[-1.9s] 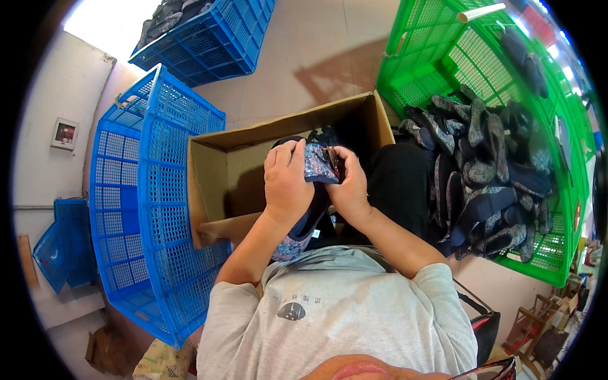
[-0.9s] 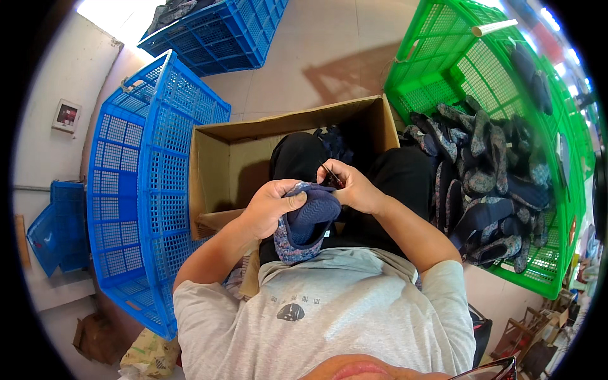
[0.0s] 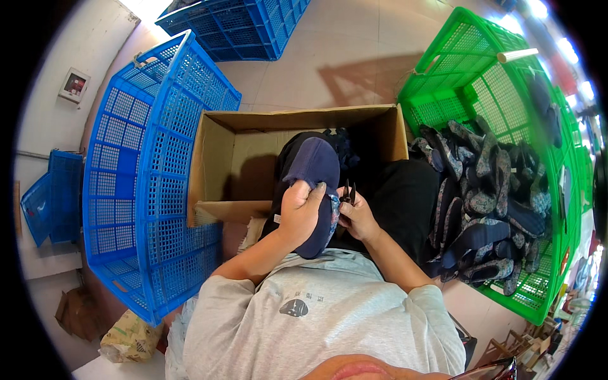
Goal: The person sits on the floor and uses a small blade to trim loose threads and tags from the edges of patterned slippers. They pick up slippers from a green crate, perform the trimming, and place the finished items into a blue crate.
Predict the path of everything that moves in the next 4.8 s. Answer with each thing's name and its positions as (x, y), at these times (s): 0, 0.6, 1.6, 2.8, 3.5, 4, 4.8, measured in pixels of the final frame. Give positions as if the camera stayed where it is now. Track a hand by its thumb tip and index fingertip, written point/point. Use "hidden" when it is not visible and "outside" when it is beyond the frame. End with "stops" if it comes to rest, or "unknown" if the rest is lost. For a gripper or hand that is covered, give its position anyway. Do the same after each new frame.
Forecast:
navy slipper with floral lining: (313, 195) (320, 194) (319, 198) (300, 189) (303, 190) (311, 191) (308, 194)
small thread snips: (349, 194) (350, 193) (349, 194) (352, 195) (360, 193) (371, 190) (363, 190)
left hand: (320, 188)/(321, 175) (332, 179)/(331, 173) (294, 187)/(293, 181) (270, 173)/(272, 169) (272, 176)/(264, 167) (282, 205)/(268, 196) (341, 193)/(341, 190)
right hand: (340, 204)/(335, 196) (332, 204)/(337, 195) (332, 200)/(336, 192) (336, 203)/(334, 194) (349, 199)/(341, 184) (356, 209)/(350, 175) (347, 210)/(343, 179)

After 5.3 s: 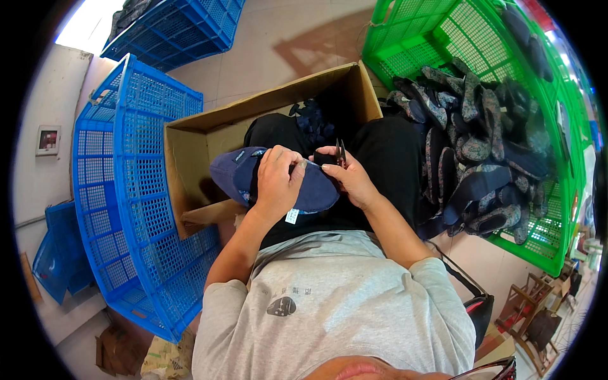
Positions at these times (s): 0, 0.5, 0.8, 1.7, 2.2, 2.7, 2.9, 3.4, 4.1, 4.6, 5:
navy slipper with floral lining: (274, 181) (274, 181) (274, 180) (273, 181) (272, 180) (273, 179) (272, 180) (276, 182) (288, 166) (287, 181) (290, 182)
small thread snips: (341, 155) (340, 155) (344, 155) (327, 170) (326, 170) (326, 170) (325, 165) (333, 171) (343, 156) (341, 150) (335, 152)
left hand: (303, 165)/(299, 162) (310, 172)/(310, 165) (310, 165)/(309, 163) (308, 165)/(309, 164) (309, 164)/(308, 164) (309, 163)/(309, 163) (308, 159)/(308, 158) (300, 131)/(302, 122) (289, 175)/(295, 148) (280, 176)/(281, 155) (286, 176)/(287, 159)
right hand: (324, 169)/(319, 152) (325, 173)/(320, 156) (333, 161)/(326, 148) (328, 178)/(325, 171) (327, 178)/(324, 171) (324, 176)/(323, 172) (325, 177)/(324, 168) (322, 183)/(316, 165) (336, 158)/(326, 172) (326, 151)/(318, 154) (318, 160)/(313, 160)

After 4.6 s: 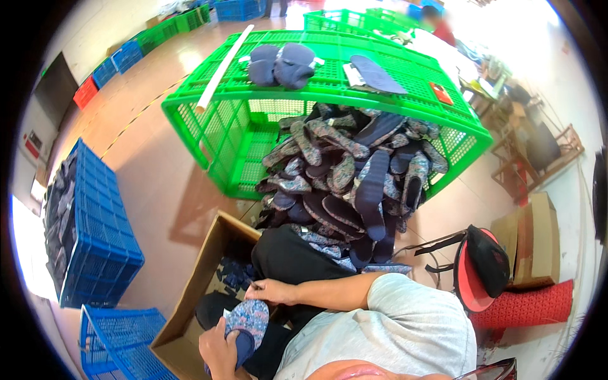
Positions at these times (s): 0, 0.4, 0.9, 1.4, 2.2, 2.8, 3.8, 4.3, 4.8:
navy slipper with floral lining: (241, 334) (242, 334) (246, 338) (246, 340) (209, 341) (220, 348) stops
small thread snips: (255, 286) (251, 291) (252, 302) (252, 295) (258, 284) (247, 296) (242, 306) stops
left hand: (234, 335)/(223, 323) (236, 333)/(227, 323) (239, 333)/(233, 322) (243, 336)/(231, 328) (217, 345)/(203, 338) (230, 348)/(223, 338) (235, 349)/(222, 339) (232, 333)/(227, 330) (232, 327)/(228, 325)
right hand: (246, 296)/(246, 301) (246, 306)/(245, 308) (250, 311)/(251, 308) (248, 302)/(252, 304) (252, 293)/(253, 296) (252, 300)/(241, 291) (247, 311)/(236, 305) (245, 313)/(234, 307) (242, 309)/(232, 304)

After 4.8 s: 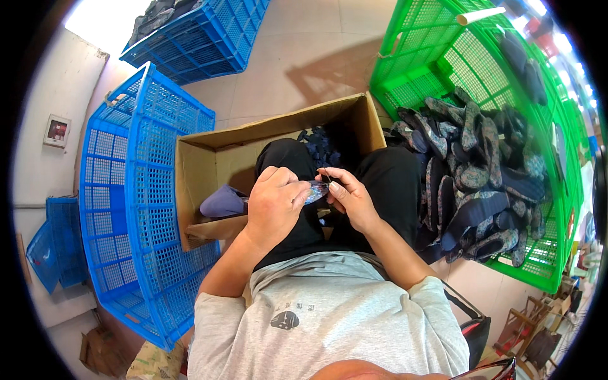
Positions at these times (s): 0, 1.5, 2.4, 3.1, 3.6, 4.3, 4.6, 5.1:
navy slipper with floral lining: (266, 197) (269, 196) (274, 205) (277, 202) (281, 195) stops
small thread snips: (330, 180) (316, 185) (338, 215) (342, 218) (343, 215) (334, 206) stops
left hand: (306, 192)/(307, 187) (301, 177)/(297, 177) (269, 181)/(270, 174) (294, 182)/(287, 188) (326, 169)/(321, 179) (328, 176)/(324, 186) (328, 176)/(326, 186) (326, 164)/(325, 173)
right hand: (330, 185)/(321, 172) (321, 192)/(315, 184) (326, 226)/(324, 210) (325, 229)/(326, 212) (328, 227)/(328, 205) (335, 214)/(328, 200) (332, 215)/(327, 203) (332, 222)/(328, 200)

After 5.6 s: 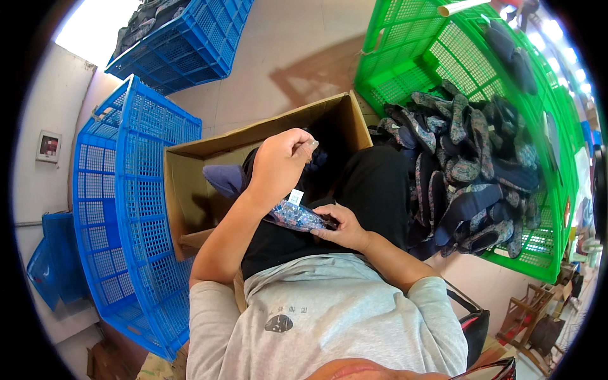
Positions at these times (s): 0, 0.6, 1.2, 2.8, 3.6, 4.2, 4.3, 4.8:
navy slipper with floral lining: (268, 201) (276, 192) (285, 181) (277, 194) (274, 191) (275, 191) (274, 192) (265, 201)
small thread snips: (329, 221) (337, 205) (345, 190) (261, 179) (276, 161) (280, 162) (280, 163) (308, 185)
left hand: (309, 144)/(309, 146) (282, 115)/(282, 111) (302, 199)/(295, 192) (254, 184)/(251, 187) (260, 209)/(255, 202) (255, 210)/(249, 210) (254, 210)/(247, 211) (240, 208)/(237, 201)
right hand: (312, 235)/(312, 215) (320, 216)/(321, 206) (329, 194)/(328, 189) (256, 194)/(263, 180) (260, 174)/(264, 174) (264, 174)/(274, 170) (264, 176)/(275, 173) (289, 187)/(293, 183)

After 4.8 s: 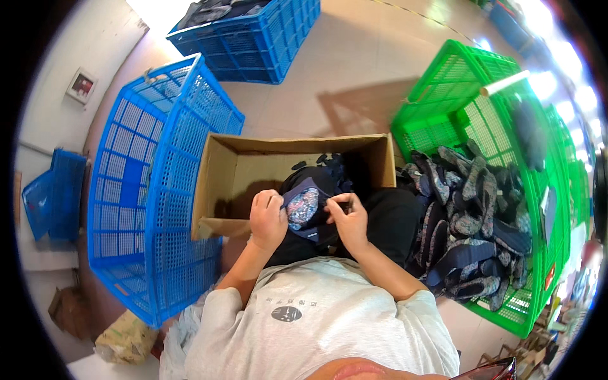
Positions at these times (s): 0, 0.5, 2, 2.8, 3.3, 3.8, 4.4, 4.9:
navy slipper with floral lining: (304, 209) (306, 218) (305, 198) (305, 213) (304, 209) (314, 211) (281, 171) (128, 190)
small thread snips: (343, 205) (333, 209) (322, 203) (345, 205) (360, 201) (376, 193) (394, 183) (393, 192)
left hand: (281, 209)/(282, 202) (286, 211)/(288, 204) (294, 177)/(292, 169) (277, 181)/(279, 165) (276, 170)/(277, 159) (268, 169)/(275, 174) (229, 183)/(225, 170) (213, 185)/(208, 177)
right hand: (327, 203)/(331, 201) (321, 210)/(328, 207) (312, 213)/(316, 209) (332, 218)/(334, 211) (345, 204)/(344, 199) (352, 198)/(347, 200) (401, 171)/(398, 167) (399, 181)/(397, 178)

